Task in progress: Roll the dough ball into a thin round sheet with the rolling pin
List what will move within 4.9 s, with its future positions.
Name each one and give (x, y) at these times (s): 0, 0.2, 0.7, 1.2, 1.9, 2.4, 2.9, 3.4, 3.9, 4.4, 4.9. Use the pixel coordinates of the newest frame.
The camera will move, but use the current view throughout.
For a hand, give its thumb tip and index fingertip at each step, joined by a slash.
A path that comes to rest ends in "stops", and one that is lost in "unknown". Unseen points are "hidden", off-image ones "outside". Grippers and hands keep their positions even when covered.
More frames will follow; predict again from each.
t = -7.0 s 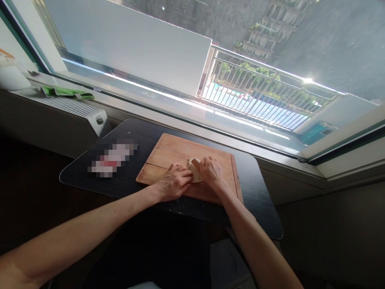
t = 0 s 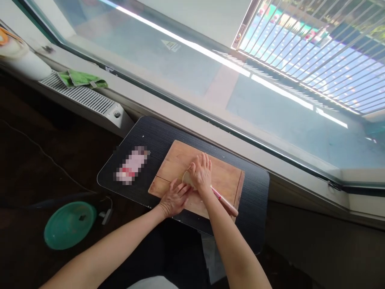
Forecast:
flattened dough: (188, 177) (188, 178) (189, 178) (192, 172) (190, 174) (197, 172) (200, 171) (195, 171) (189, 172) (191, 179) (189, 179)
wooden rolling pin: (214, 191) (213, 191) (213, 189) (217, 181) (215, 185) (217, 173) (221, 173) (213, 173) (207, 178) (209, 186) (209, 185)
left hand: (187, 198)/(194, 190) (185, 199)/(195, 190) (186, 202)/(192, 190) (191, 201)/(195, 184) (193, 199)/(195, 182) (194, 199)/(196, 183) (195, 181)/(198, 176) (189, 170)/(188, 175) (191, 175)/(191, 179) (187, 193)/(191, 185) (188, 198)/(191, 185)
right hand: (193, 163)/(196, 156) (193, 164)/(196, 155) (191, 163)/(196, 154) (194, 157)/(198, 149) (194, 158)/(198, 149) (199, 154)/(205, 146) (218, 159)/(219, 154) (214, 179)/(213, 175) (200, 172)/(198, 170) (197, 169)/(198, 162) (194, 161)/(198, 154)

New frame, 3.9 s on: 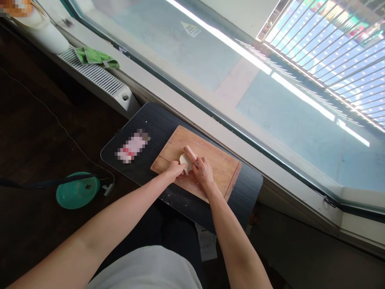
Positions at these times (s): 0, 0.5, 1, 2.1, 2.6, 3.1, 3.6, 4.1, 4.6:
wooden rolling pin: (201, 170) (202, 178) (202, 177) (201, 176) (206, 167) (212, 169) (209, 168) (204, 173) (202, 175)
left hand: (186, 165)/(186, 169) (180, 181)/(185, 175) (180, 185)/(185, 175) (178, 185)/(184, 174) (179, 186)/(185, 176) (187, 159)/(188, 154) (182, 163)/(181, 163) (180, 184)/(186, 173) (180, 184)/(186, 172)
right hand: (196, 164)/(194, 162) (193, 160)/(195, 154) (191, 153)/(197, 147) (190, 150)/(195, 143) (201, 145)/(207, 139) (209, 168)/(209, 163) (206, 165)/(206, 161) (195, 151)/(197, 146) (194, 151)/(198, 144)

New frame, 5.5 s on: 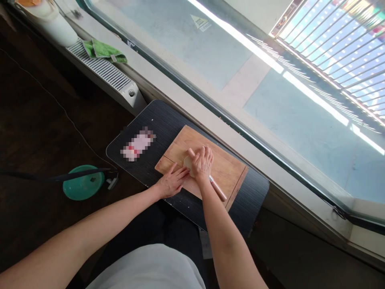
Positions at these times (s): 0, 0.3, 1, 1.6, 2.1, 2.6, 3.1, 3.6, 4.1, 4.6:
left hand: (183, 184)/(190, 173) (175, 171)/(183, 161) (155, 144)/(152, 136) (158, 145)/(155, 134) (186, 188)/(193, 176) (180, 178)/(186, 167) (132, 163)/(128, 152) stops

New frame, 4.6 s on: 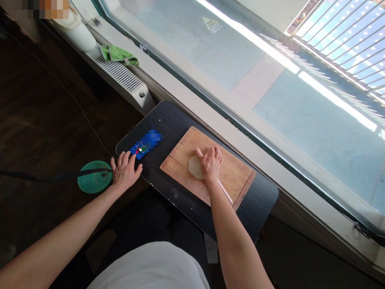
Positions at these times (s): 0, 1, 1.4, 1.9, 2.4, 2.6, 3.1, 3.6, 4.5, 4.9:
left hand: (140, 164)/(136, 154) (141, 162)/(137, 151) (140, 162)/(136, 151) (141, 162)/(136, 151) (140, 165)/(136, 155) (140, 164)/(134, 154) (141, 161)/(137, 151) (138, 162)/(133, 153) (150, 155)/(146, 144) (152, 152)/(148, 144)

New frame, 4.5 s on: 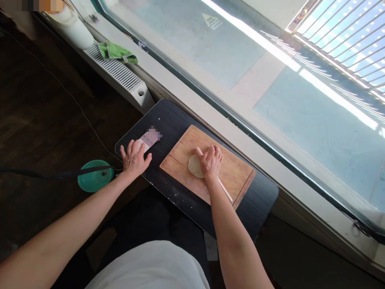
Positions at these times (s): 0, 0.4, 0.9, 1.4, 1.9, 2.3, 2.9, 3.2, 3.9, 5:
flattened dough: (196, 166) (196, 166) (196, 166) (195, 166) (199, 166) (202, 166) (204, 163) (197, 165) (193, 165) (187, 161)
wooden rolling pin: (214, 174) (214, 175) (215, 175) (213, 176) (217, 170) (216, 172) (227, 174) (211, 174) stops
left hand: (150, 154)/(146, 143) (151, 151)/(148, 143) (181, 179)/(187, 167) (186, 183)/(193, 171) (187, 184)/(194, 172) (193, 167)/(196, 165) (198, 164)/(196, 167) (189, 176)/(192, 171) (187, 183)/(194, 173) (187, 184)/(194, 173)
right hand: (207, 153)/(208, 146) (208, 153)/(208, 146) (207, 153)/(208, 146) (207, 153)/(209, 146) (213, 151)/(218, 145) (224, 155)/(227, 151) (224, 176)/(225, 175) (209, 177)/(210, 174) (202, 153)/(208, 146) (200, 149)/(205, 142)

